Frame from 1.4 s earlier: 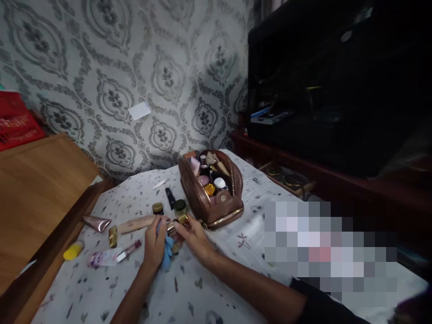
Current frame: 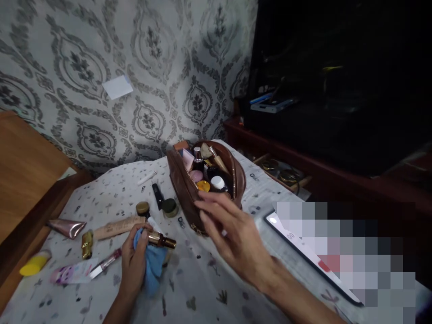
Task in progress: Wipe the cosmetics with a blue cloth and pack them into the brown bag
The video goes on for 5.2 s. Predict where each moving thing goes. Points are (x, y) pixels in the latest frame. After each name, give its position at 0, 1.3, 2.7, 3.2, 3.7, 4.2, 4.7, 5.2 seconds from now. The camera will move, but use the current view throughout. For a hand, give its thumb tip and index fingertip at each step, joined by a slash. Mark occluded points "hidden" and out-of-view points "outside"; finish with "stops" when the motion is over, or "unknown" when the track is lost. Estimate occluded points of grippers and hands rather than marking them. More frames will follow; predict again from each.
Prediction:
blue cloth: (153, 262) (150, 256) (155, 286) (155, 281) (160, 282) (158, 287) (156, 293) (166, 257)
foundation bottle with gold cap: (161, 240) (155, 243) (163, 256) (166, 246) (173, 248) (167, 280) (170, 283) (184, 255)
left hand: (146, 229)/(149, 230) (144, 230)/(143, 231) (155, 238)/(157, 241) (152, 234)/(153, 245) (150, 239)/(154, 239) (154, 242)/(154, 253) (154, 243)/(156, 244) (166, 207)/(175, 201)
right hand: (204, 216)/(191, 206) (214, 252)/(206, 224) (166, 251)/(173, 262) (162, 270)/(166, 244) (174, 248)/(168, 241) (161, 288)/(167, 281) (158, 301)/(168, 281) (180, 272)/(178, 243)

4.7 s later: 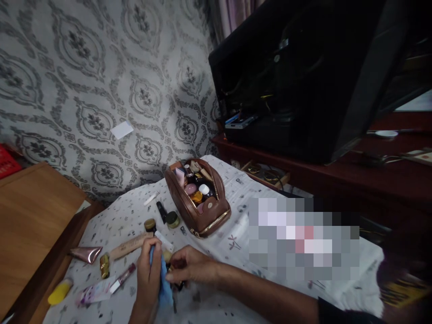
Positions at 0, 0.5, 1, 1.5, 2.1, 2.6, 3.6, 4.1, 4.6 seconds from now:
blue cloth: (164, 283) (168, 248) (156, 224) (157, 246) (155, 251) (169, 238) hidden hidden hidden
foundation bottle with gold cap: (174, 274) (179, 243) (192, 229) (186, 245) (187, 252) (189, 250) (189, 249) (186, 249) (185, 251)
left hand: (159, 243)/(162, 246) (164, 211)/(171, 207) (154, 200)/(158, 197) (168, 220)/(167, 211) (168, 225)/(166, 212) (178, 229)/(175, 212) unknown
right hand: (165, 282)/(174, 277) (174, 248)/(176, 238) (190, 239)/(191, 230) (188, 255)/(186, 249) (191, 261)/(183, 254) (193, 259)/(184, 253) (190, 257)/(182, 246) (187, 261)/(182, 244) (184, 242)/(179, 237)

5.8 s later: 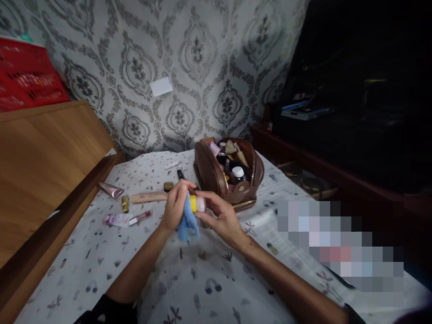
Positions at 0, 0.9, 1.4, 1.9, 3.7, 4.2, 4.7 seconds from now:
blue cloth: (188, 223) (198, 223) (196, 217) (207, 217) (214, 191) (212, 192) (195, 204)
small jar with yellow lid: (196, 204) (211, 200) (229, 205) (250, 190) hidden hidden hidden
left hand: (186, 185)/(194, 191) (194, 195)/(200, 199) (188, 182)/(193, 187) (206, 175)/(209, 181) (209, 178)/(219, 168) stops
right hand: (195, 212)/(194, 194) (201, 206)/(199, 197) (198, 222)/(198, 200) (212, 205)/(216, 188) unknown

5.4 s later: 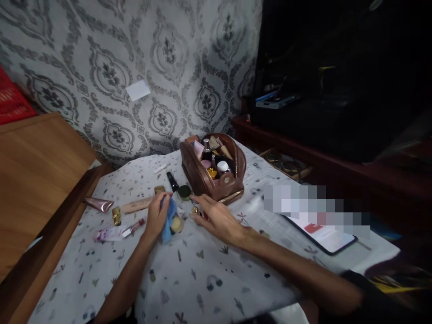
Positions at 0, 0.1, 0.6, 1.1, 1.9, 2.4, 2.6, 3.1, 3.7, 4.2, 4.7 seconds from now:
blue cloth: (168, 222) (170, 224) (173, 219) (192, 229) (191, 216) (197, 188) (188, 179) (181, 182) (184, 185) stops
foundation bottle with gold cap: (197, 212) (198, 214) (200, 218) (204, 210) (205, 197) (216, 178) (212, 178) (213, 168) (192, 147) hidden hidden
left hand: (168, 195)/(173, 197) (172, 200)/(176, 199) (169, 195)/(171, 194) (189, 202)/(193, 209) (190, 187)/(190, 194) (197, 165)/(206, 162) (190, 160)/(205, 156) (183, 162)/(194, 160) (180, 167)/(189, 164) (179, 169)/(188, 166) (179, 170)/(188, 166)
right hand: (192, 215)/(189, 199) (193, 219)/(188, 202) (197, 223)/(192, 219) (196, 215)/(195, 208) (210, 199)/(206, 195) (217, 180)/(214, 175) (216, 178)/(212, 173) (219, 168)/(216, 164) (192, 146)/(189, 146) (189, 147)/(186, 147) (191, 147)/(191, 148)

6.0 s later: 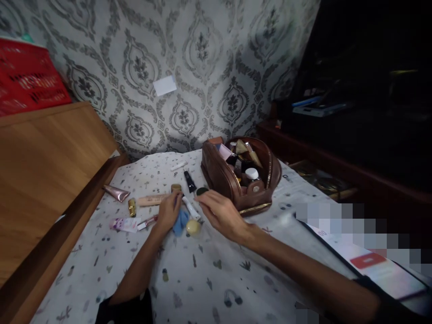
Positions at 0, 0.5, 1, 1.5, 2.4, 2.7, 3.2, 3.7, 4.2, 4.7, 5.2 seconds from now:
blue cloth: (180, 222) (182, 223) (141, 212) (136, 217) (174, 219) (172, 212) (182, 224) (183, 228) (197, 240) (191, 237) (190, 238)
gold lipstick tube: (132, 208) (132, 208) hidden hidden hidden hidden (192, 205) (195, 207) (199, 213) (195, 216) (195, 216)
pale yellow round container: (193, 227) (193, 227) (197, 219) (195, 218) (185, 259) (183, 230) hidden hidden hidden hidden hidden
left hand: (181, 195)/(184, 196) (183, 200)/(189, 196) (136, 195)/(139, 191) (133, 203)/(132, 198) (172, 196)/(171, 201) (165, 196)/(164, 202) (179, 204)/(178, 203) (182, 206)/(183, 207) (199, 222)/(201, 209) (194, 215)/(195, 212) (190, 212)/(193, 212)
right hand: (201, 202)/(191, 203) (193, 220)/(187, 212) (198, 220)/(188, 214) (196, 221)/(187, 212) (176, 274)/(173, 253) (183, 235)/(181, 223) (196, 210)/(198, 203) (200, 206)/(201, 207) (195, 216)/(199, 218) (199, 220)/(197, 220) (191, 226)/(196, 224)

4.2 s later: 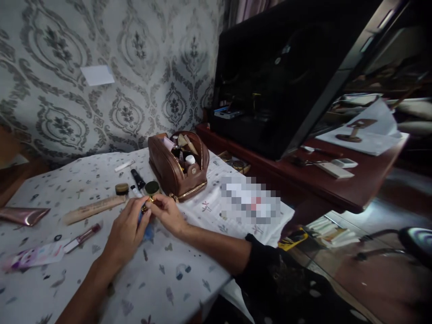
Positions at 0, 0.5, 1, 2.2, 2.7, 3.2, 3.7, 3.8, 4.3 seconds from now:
blue cloth: (146, 229) (140, 230) (140, 230) hidden (139, 229) (131, 220) (131, 225) stops
gold lipstick tube: (148, 203) (147, 207) (147, 207) (146, 205) (147, 201) (146, 209) (142, 210) (141, 208) (142, 216)
left hand: (146, 210)/(149, 199) (141, 205)/(144, 204) (137, 204)/(142, 204) unknown
right hand: (142, 204)/(148, 208) (144, 206)/(146, 210) (136, 215)/(144, 213) (135, 221)/(139, 212) (138, 212)/(144, 208) (138, 211)/(144, 210) (133, 223)/(142, 209) (136, 216)/(144, 210) (139, 210)/(139, 217)

